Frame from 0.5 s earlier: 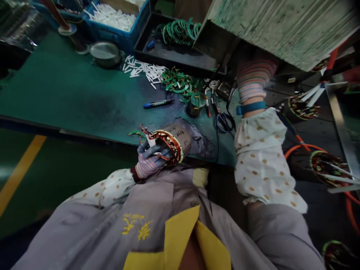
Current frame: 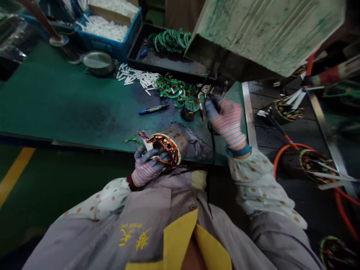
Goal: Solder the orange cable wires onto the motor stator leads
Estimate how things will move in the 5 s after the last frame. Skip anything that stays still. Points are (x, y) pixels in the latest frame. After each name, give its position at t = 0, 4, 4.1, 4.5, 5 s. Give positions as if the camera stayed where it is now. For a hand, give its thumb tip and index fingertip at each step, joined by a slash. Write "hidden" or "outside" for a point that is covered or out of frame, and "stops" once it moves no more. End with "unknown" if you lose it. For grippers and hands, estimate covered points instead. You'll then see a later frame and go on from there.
motor stator with orange cable: (168, 146) (93, 85) stops
left hand: (159, 160)/(165, 161) (149, 83)/(143, 79) (148, 83)/(143, 80) (161, 83)/(161, 82) (190, 132)/(184, 131)

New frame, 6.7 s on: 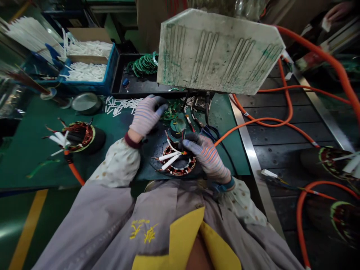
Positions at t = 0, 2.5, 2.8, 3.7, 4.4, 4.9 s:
small white card: hidden hidden (186, 135) (130, 88) stops
left hand: (169, 105)/(166, 105) (176, 130)/(173, 123) (176, 134)/(171, 137) (182, 148)/(177, 152) (174, 122)/(172, 122) (186, 129)/(176, 131)

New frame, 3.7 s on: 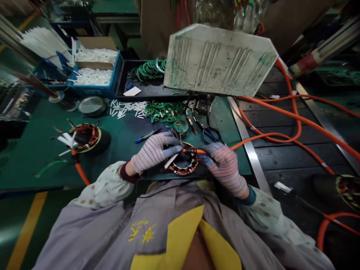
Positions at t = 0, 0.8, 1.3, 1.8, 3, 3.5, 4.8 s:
black soldering iron: hidden hidden hidden hidden (230, 118) (199, 144) (200, 154)
short white insulating sleeve: hidden (179, 127) (180, 127) (185, 140) stops
left hand: (186, 146)/(181, 151) (178, 122)/(175, 122) (190, 127)/(180, 131) (177, 123)/(178, 119) (191, 136)/(183, 138) (187, 134)/(182, 136) (178, 132)/(176, 130)
right hand: (197, 151)/(196, 147) (179, 131)/(180, 136) (185, 135)/(183, 140) (187, 129)/(191, 128) (212, 125)/(200, 123) (193, 140)/(186, 132) (192, 155)/(188, 155)

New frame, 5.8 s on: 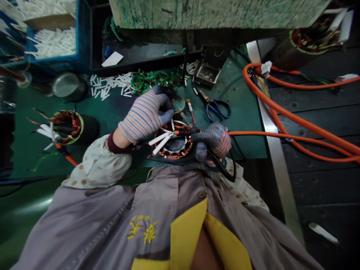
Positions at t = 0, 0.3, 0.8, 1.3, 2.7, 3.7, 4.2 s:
black soldering iron: (198, 135) (197, 135) (194, 117) (200, 130) (198, 124) (197, 126) (194, 124)
right hand: (186, 141)/(189, 142) (187, 143)/(188, 142) (183, 113)/(178, 104) (185, 139)/(186, 137) (186, 128)/(184, 125) (185, 136)/(187, 133) (183, 138)/(184, 136)

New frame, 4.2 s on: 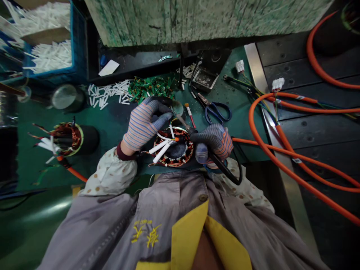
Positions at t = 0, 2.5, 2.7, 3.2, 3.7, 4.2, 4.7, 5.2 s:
motor stator with orange cable: (174, 147) (175, 147) (175, 146) (175, 147) (176, 147) (176, 148) (180, 152) (244, 144)
black soldering iron: (195, 135) (220, 77) stops
blue-handled scissors: (213, 110) (213, 110) (213, 110) (211, 111) (196, 124) (213, 112) stops
blue marker pen: hidden hidden hidden (124, 136) (124, 136) (141, 125) (150, 145) (136, 125)
left hand: (168, 113)/(167, 113) (170, 111)/(168, 111) (169, 112)/(167, 111) (173, 120)/(166, 116) (171, 117)/(166, 115) (140, 118)/(139, 113) (145, 148)/(149, 140) (130, 114)/(129, 104)
right hand: (185, 144)/(186, 141) (213, 94)/(213, 86) (178, 121)/(177, 114) (215, 120)/(217, 110) (196, 131)/(192, 114) (198, 147)/(188, 141) (186, 158)/(176, 160) (220, 148)/(234, 145)

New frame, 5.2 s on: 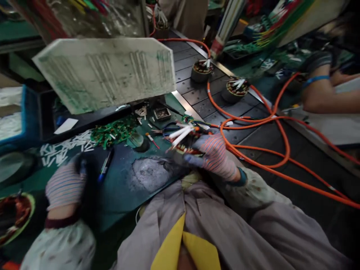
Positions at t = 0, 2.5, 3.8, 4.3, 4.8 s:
motor stator with orange cable: (188, 146) (226, 152) stops
motor stator with orange cable: (201, 71) hidden (150, 176) (148, 182) (150, 176)
left hand: (98, 158)/(96, 151) (97, 144)/(98, 141) (143, 164)/(145, 164) (136, 152)/(137, 156) (135, 157)/(139, 152)

